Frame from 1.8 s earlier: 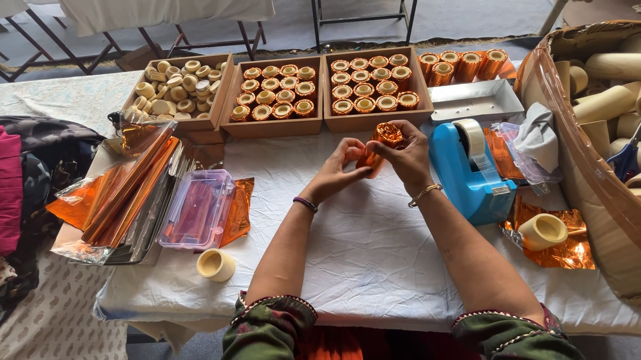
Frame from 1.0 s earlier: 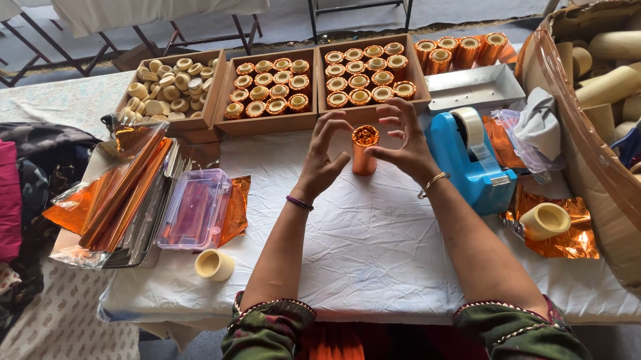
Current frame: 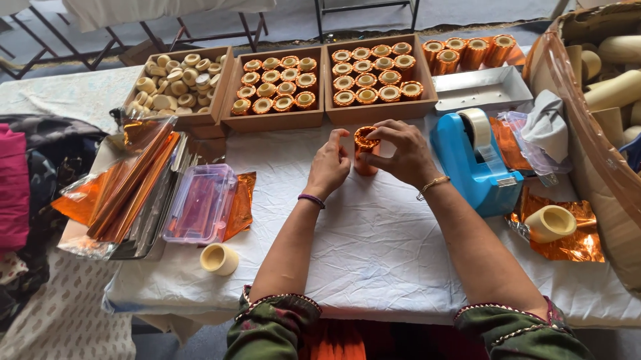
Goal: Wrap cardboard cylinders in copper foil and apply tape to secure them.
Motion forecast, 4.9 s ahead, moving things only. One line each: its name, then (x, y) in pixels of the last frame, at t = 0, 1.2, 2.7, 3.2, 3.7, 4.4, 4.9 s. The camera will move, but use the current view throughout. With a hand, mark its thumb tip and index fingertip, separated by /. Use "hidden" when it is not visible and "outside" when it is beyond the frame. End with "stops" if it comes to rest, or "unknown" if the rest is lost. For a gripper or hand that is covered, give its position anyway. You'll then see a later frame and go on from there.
copper foil-wrapped cylinder: (367, 151) (366, 149) (366, 151) (366, 147) (361, 144) (360, 145) (391, 102)
small round beige cap: hidden hidden (373, 128) (373, 127) (362, 128) (363, 126) (402, 77)
left hand: (344, 157)/(344, 134) (193, 110)/(175, 98) (366, 138)/(368, 132) (351, 144)/(368, 135) (349, 121)/(348, 108) (363, 122)/(368, 128) (348, 121)/(344, 108)
right hand: (362, 159)/(367, 140) (397, 124)/(391, 107) (365, 151)/(365, 123) (365, 151)/(364, 122) (363, 149)/(363, 122) (362, 148)/(362, 121) (387, 105)/(392, 85)

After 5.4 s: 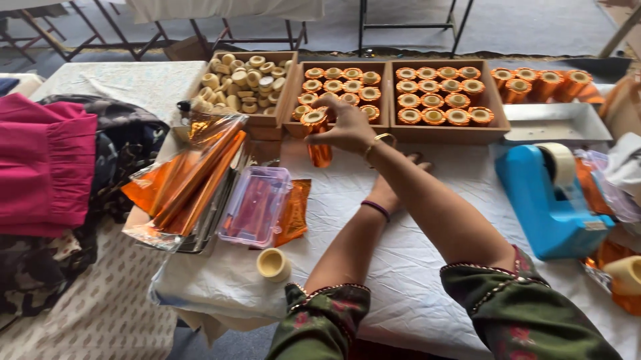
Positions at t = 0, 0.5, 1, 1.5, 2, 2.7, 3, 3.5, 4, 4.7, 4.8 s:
copper foil-wrapped cylinder: (317, 137) (289, 142) (290, 140) (290, 143) (293, 142) (325, 158) stops
small round beige cap: (314, 117) (286, 128) (287, 127) (286, 129) (288, 129) (303, 139) stops
bare beige cylinder: outside outside outside outside outside outside outside outside outside (405, 199) (405, 195)
left hand: (424, 182)/(427, 163) (429, 185)/(436, 156) (430, 183)/(434, 163) (432, 184)/(436, 166) (432, 186)/(434, 166) (435, 183)/(429, 157) (424, 184)/(421, 157) (431, 187)/(427, 160) (438, 181)/(432, 160) (302, 124)/(286, 133) (302, 122)/(286, 127)
right hand: (309, 141)/(315, 108) (286, 152)/(292, 122) (297, 151)/(285, 120) (299, 147)/(280, 123) (293, 148)/(284, 124) (471, 91)/(477, 67) outside outside outside (416, 172)/(414, 173) (415, 173)/(413, 172)

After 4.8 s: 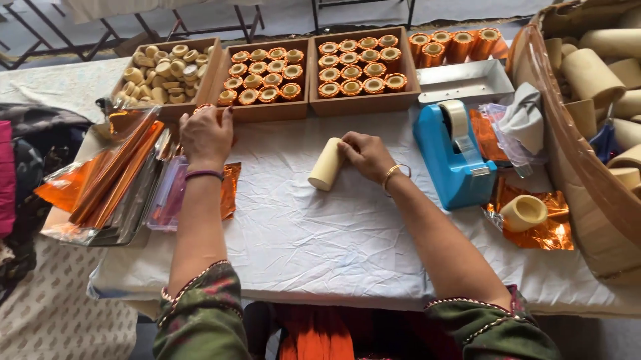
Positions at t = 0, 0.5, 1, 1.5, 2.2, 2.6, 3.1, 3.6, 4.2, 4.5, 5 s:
bare beige cylinder: (327, 164) (319, 168) (334, 161) (330, 158) (337, 152) (326, 148) (321, 146) (326, 150) stops
white wiping cloth: (523, 118) (523, 118) (525, 96) (504, 111) (333, 138) (328, 137) (330, 144) (336, 158) (336, 149) stops
left hand: (229, 108)/(217, 115) (301, 120)/(279, 104) (352, 142)/(348, 131) (336, 126)/(333, 135) (330, 131)/(338, 138) (321, 130)/(334, 142) (309, 125)/(322, 138) (317, 126)/(327, 141) (320, 126)/(326, 137) (324, 129)/(330, 138) (329, 130)/(335, 134)
right hand: (340, 144)/(341, 143) (358, 121)/(365, 111) (514, 86)/(526, 81) (495, 120)/(511, 119) (343, 143)/(342, 130) (339, 162)/(332, 134) (331, 169)/(328, 143) (328, 172)/(334, 144) (328, 172)/(330, 131) (335, 174)/(332, 123) (334, 174)/(337, 119)

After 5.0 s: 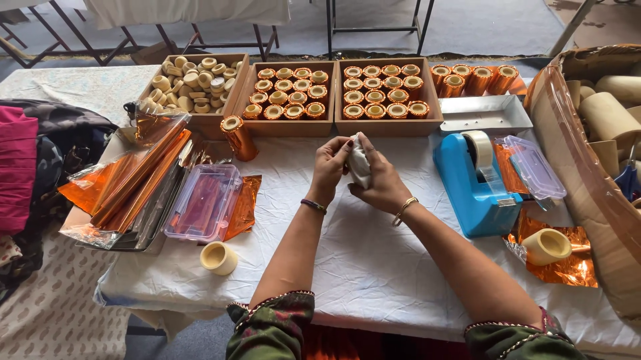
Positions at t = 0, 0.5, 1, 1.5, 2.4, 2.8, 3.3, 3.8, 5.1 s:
white wiping cloth: (360, 161) (361, 159) (363, 159) (359, 155) (369, 155) (372, 150) (374, 151) (374, 151) (361, 156)
right hand: (353, 186)/(362, 131) (349, 182)/(366, 137) (350, 182)/(362, 139) (351, 180)/(359, 135) (353, 178)/(350, 157) (355, 179)/(356, 143) (356, 179)/(360, 140) (360, 180)/(365, 139) (351, 182)/(359, 137)

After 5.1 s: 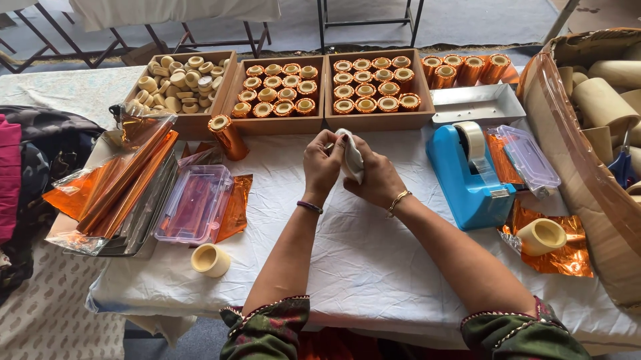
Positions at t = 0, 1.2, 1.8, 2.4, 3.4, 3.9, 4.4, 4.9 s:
copper foil-wrapped cylinder: (227, 137) (227, 137) (227, 137) (227, 137) (227, 137) (233, 149) (223, 143) (422, 63)
small round beige cap: (218, 122) (218, 122) (218, 122) (218, 122) (218, 122) (217, 123) (216, 123) (412, 42)
bare beige cylinder: (349, 157) (349, 158) (348, 156) (346, 160) (344, 158) (324, 170) (319, 171) (318, 171)
white wiping cloth: (352, 155) (359, 152) (359, 151) (349, 157) (349, 155) (330, 163) (325, 163) (337, 170)
left hand: (343, 135)/(342, 145) (336, 141)/(339, 145) (335, 136)/(338, 142) (341, 139)/(344, 145) (341, 138)/(342, 142) (240, 119)/(209, 96) (217, 132)/(208, 117) (413, 63)/(396, 56)
right hand: (343, 181)/(349, 136) (348, 183)/(351, 137) (342, 178)/(341, 149) (341, 183)/(347, 142) (338, 183)/(345, 139) (332, 191)/(325, 149) (328, 192)/(321, 150) (329, 191)/(330, 162)

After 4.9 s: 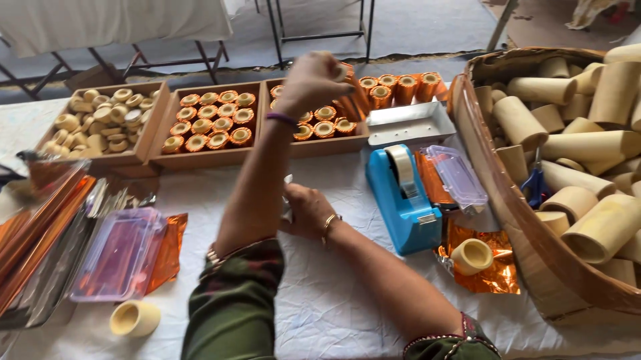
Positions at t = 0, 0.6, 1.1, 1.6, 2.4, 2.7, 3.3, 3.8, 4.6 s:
copper foil-wrapped cylinder: (351, 93) (383, 115) (385, 113) (384, 116) (391, 111) stops
small round beige cap: (340, 73) (369, 84) (387, 91) (389, 96) (394, 90) stops
bare beige cylinder: (265, 200) (267, 199) (268, 196) (264, 197) (300, 161) (305, 170) (282, 179) (287, 176) (296, 168)
white wiping cloth: (286, 197) (269, 188) (271, 186) (268, 186) (314, 169) (317, 173) (286, 174) (291, 170) (298, 162)
left hand: (349, 90)/(332, 84) (384, 102)/(379, 93) (397, 110)/(377, 97) (390, 111)/(379, 98) (308, 153)/(289, 139) (309, 158)/(299, 142) (403, 117)/(393, 81) (408, 107)/(395, 74) (291, 155)/(293, 156)
right hand: (280, 219)/(278, 190) (271, 180)/(270, 199) (279, 205)/(268, 183) (274, 189)/(269, 191) (296, 183)/(303, 166) (306, 192)/(315, 162) (308, 185)/(321, 172) (300, 186)/(304, 172) (294, 194)/(294, 154)

